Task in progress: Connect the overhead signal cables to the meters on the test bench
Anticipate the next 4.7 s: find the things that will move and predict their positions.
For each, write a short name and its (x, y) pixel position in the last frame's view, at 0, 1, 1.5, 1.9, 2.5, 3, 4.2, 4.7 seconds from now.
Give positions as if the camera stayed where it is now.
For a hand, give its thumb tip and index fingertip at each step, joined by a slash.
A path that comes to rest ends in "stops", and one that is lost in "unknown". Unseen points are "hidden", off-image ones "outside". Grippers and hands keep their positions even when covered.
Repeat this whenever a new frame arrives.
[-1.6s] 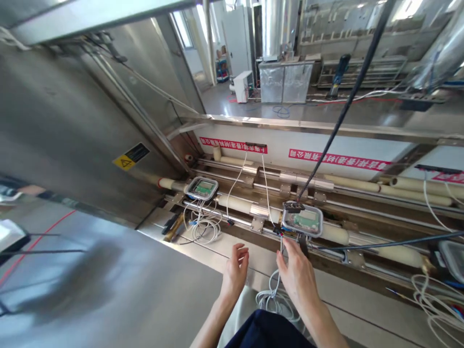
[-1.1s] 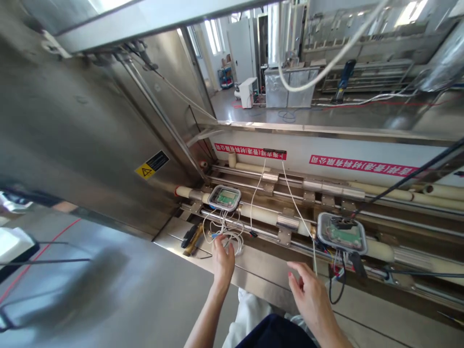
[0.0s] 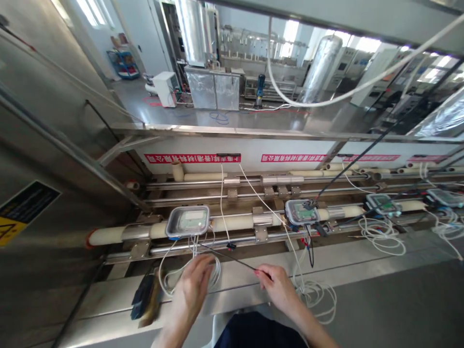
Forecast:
thin black meter lead: (232, 258) (241, 263) (231, 260) (228, 259) (228, 260) (229, 259) (265, 265) (268, 266)
left hand: (211, 270)/(215, 260) (265, 268)/(269, 265) (269, 254)/(266, 260) (267, 253)/(264, 257) (269, 254)/(268, 254) (268, 250)/(265, 256) (270, 232)/(266, 230) (302, 212)/(305, 206)
right hand: (256, 270)/(253, 283) (278, 253)/(271, 254) (273, 261)/(267, 263) (276, 257)/(270, 259) (273, 260)/(266, 264) (274, 258)/(269, 258) (277, 251)/(272, 257) (278, 253)/(273, 261)

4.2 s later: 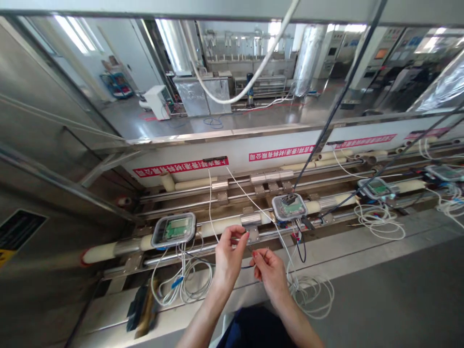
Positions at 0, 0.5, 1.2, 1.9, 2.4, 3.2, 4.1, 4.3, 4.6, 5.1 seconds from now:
black signal cable with clip connector: (290, 200) (284, 202) (212, 220) (217, 220) (218, 221) (222, 222) (222, 224) (223, 224) (236, 225) (242, 227)
thin black meter lead: (245, 267) (249, 267) (205, 254) (205, 256) (207, 256) (211, 254) (212, 255) (212, 255) (215, 256) (223, 253)
left hand: (247, 233)/(245, 231) (280, 208)/(282, 202) (211, 228)/(203, 219) (212, 227)/(205, 222) (214, 229)/(209, 222) (224, 232)/(216, 224) (222, 231)/(217, 225) (223, 232)/(220, 222) (220, 229)/(220, 223) (230, 233)/(227, 234)
right hand: (255, 252)/(254, 258) (258, 253)/(256, 261) (222, 239)/(223, 245) (220, 234)/(223, 244) (221, 233)/(223, 242) (228, 238)/(225, 240) (229, 235)/(229, 238) (230, 239)/(231, 240) (236, 242)/(239, 243) (241, 243)/(244, 243)

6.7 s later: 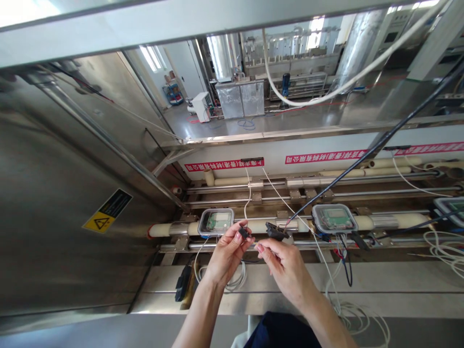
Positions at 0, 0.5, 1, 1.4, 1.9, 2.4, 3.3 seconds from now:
thin black meter lead: (252, 263) (253, 261) (253, 261) (254, 263) (256, 264) (259, 264) (263, 261)
white cable with black clip: (244, 233) (250, 231) (249, 233) (250, 235) (253, 237) (258, 237) (267, 238)
left hand: (242, 235)/(244, 224) (249, 236)/(242, 233) (247, 240)/(241, 236) (248, 241)/(242, 237) (251, 244)/(246, 237) (254, 246)/(256, 237) (258, 247)/(264, 237)
right hand: (261, 248)/(255, 255) (261, 244)/(259, 253) (262, 244)/(261, 256) (263, 246)/(261, 256) (264, 247)/(260, 256) (268, 249)/(261, 253) (272, 245)/(266, 253)

